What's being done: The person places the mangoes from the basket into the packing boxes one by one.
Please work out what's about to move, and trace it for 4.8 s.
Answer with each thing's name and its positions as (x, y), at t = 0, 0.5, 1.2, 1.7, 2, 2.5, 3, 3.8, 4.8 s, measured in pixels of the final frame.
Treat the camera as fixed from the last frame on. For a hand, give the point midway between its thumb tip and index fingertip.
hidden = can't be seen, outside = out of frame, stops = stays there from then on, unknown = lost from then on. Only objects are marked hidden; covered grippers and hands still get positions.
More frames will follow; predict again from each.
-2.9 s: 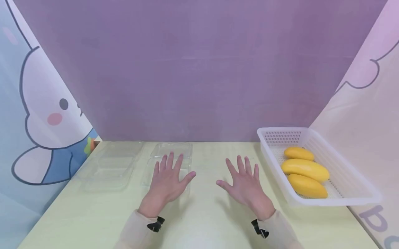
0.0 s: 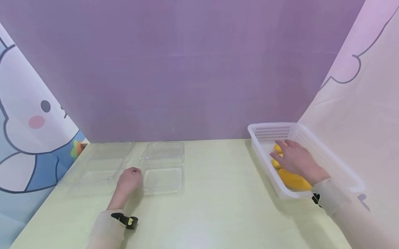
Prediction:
large yellow mango: (277, 163) (277, 163) (277, 163) (288, 163) (289, 164) (294, 167) (295, 160) (293, 154) (285, 145)
clear plastic clamshell box: (163, 167) (165, 169) (172, 169) (176, 171) (176, 172) (179, 173) (181, 174) (188, 174) (193, 176)
left hand: (137, 170) (143, 172) (150, 174) (153, 175) (155, 175) (157, 176) (160, 177) (166, 178) (172, 181)
right hand: (272, 148) (279, 148) (285, 154) (287, 160) (289, 162) (292, 167) (292, 158) (286, 149) (278, 139)

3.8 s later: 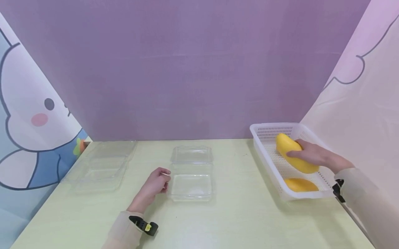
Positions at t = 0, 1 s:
large yellow mango: (295, 154) (288, 145)
right hand: (288, 149) (280, 139)

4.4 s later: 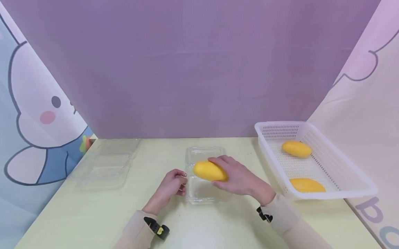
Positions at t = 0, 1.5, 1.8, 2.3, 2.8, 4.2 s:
large yellow mango: (211, 171) (204, 186) (204, 186) (209, 184) stops
clear plastic clamshell box: (208, 182) (207, 170) stops
right hand: (209, 172) (202, 186) (206, 184) (213, 169) (224, 154) (228, 159)

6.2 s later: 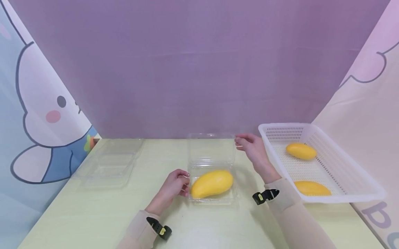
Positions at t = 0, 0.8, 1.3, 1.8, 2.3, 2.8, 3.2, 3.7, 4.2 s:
clear plastic clamshell box: (212, 169) (213, 173) (212, 180) stops
right hand: (237, 137) (237, 152) (237, 164) (234, 172) (233, 175) (233, 176) (234, 180) (237, 192) (236, 199)

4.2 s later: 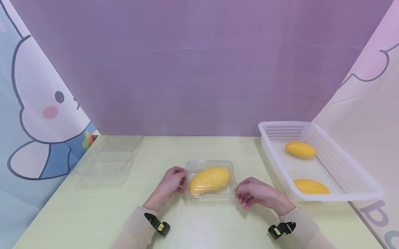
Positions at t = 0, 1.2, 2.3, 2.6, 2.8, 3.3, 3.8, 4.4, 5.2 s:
large yellow mango: (210, 180) (209, 177) (211, 171) (211, 170) (212, 170) (213, 169) (215, 168) (217, 165) (219, 161)
clear plastic clamshell box: (211, 180) (210, 176) (211, 171) (212, 170) (212, 170) (214, 169) (216, 167) (219, 165) (222, 160)
left hand: (185, 173) (184, 171) (188, 177) (189, 176) (190, 175) (192, 174) (193, 176) (183, 178) (140, 156)
right hand: (235, 196) (233, 192) (234, 187) (234, 184) (236, 172) (216, 171) (216, 172) (220, 170) (222, 165)

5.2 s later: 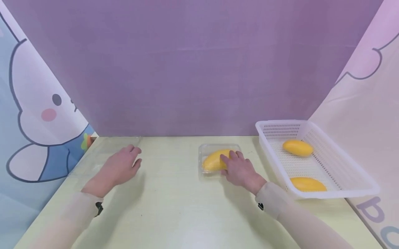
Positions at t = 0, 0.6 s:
left hand: (138, 157) (103, 150)

